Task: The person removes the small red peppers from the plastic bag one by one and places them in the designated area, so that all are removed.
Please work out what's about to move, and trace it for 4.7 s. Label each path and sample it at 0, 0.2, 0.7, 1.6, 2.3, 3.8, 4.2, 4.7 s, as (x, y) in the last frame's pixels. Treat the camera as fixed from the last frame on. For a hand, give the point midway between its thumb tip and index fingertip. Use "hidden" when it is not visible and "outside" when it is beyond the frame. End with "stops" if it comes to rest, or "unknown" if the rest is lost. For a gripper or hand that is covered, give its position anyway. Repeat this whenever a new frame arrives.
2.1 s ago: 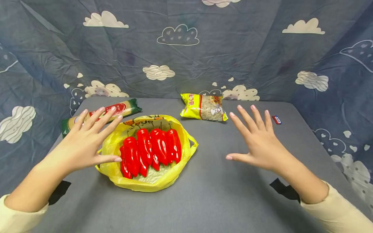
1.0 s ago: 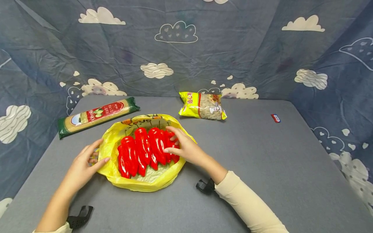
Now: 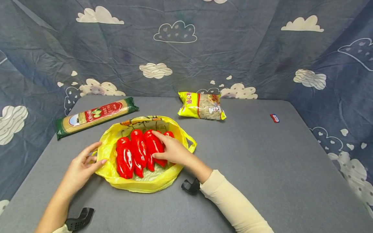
small red pepper: (155, 148) (156, 147) (179, 142) (218, 145) stops
small red pepper: (139, 148) (139, 148) (139, 148) (139, 148) (139, 148) (139, 147) (140, 147) (162, 147)
right hand: (158, 143) (160, 143) (185, 141) (223, 141) (216, 133) (144, 145) (144, 146) (170, 147)

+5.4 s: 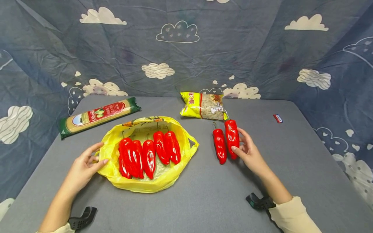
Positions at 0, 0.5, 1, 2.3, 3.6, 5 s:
small red pepper: (232, 138) (232, 146) (230, 143) stops
small red pepper: (129, 157) (129, 157) (129, 157) (129, 157) (137, 154) (244, 145)
right hand: (239, 138) (238, 144) (239, 139) (140, 153) (143, 152) (249, 142)

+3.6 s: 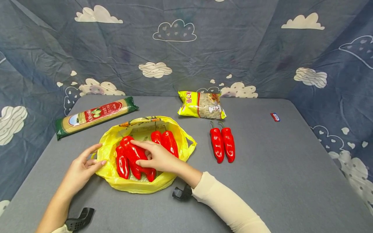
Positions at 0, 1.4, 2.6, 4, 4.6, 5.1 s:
small red pepper: (134, 154) (241, 144) stops
small red pepper: (171, 144) (171, 144) (171, 144) (169, 146) (170, 147) (210, 138)
right hand: (140, 151) (246, 140) (216, 133) (173, 145) (174, 147) (218, 138)

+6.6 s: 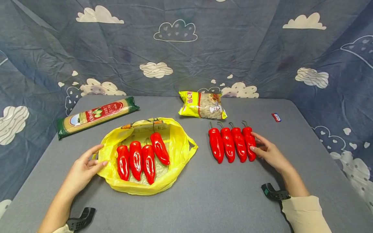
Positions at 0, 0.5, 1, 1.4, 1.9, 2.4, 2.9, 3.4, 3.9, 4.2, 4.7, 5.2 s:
small red pepper: (160, 148) (160, 148) (160, 148) (160, 148) (160, 148) (160, 149) (168, 151) (219, 161) (232, 180) (233, 181) (232, 178) (229, 168)
right hand: (255, 140) (253, 132) (201, 133) (173, 145) (164, 147) (163, 147) (174, 151) (224, 160) (237, 176) (236, 177) (237, 173) (228, 159)

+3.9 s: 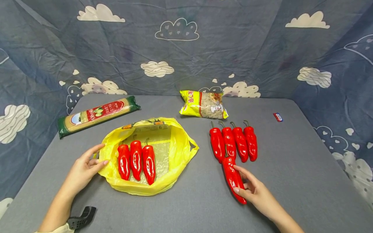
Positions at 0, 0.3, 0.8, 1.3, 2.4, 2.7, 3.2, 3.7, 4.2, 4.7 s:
small red pepper: (234, 180) (234, 181) (234, 178) (232, 169) stops
small red pepper: (149, 164) (149, 164) (149, 164) (149, 164) (149, 162) (149, 163) (150, 166) (152, 165) (160, 151) (235, 164)
right hand: (238, 176) (237, 177) (238, 173) (229, 159) (155, 154) (153, 154) (153, 158) (154, 157) (167, 142) (242, 154)

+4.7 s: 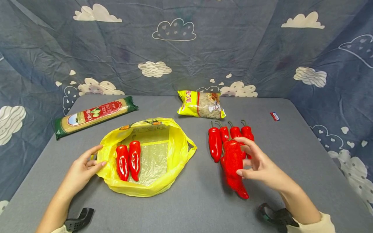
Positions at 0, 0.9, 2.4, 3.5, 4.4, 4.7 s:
small red pepper: (233, 163) (245, 176) (245, 172) stops
small red pepper: (135, 160) (135, 160) (135, 160) (135, 160) (146, 160) (167, 159)
right hand: (240, 153) (249, 164) (150, 149) (137, 156) (148, 158) (172, 158)

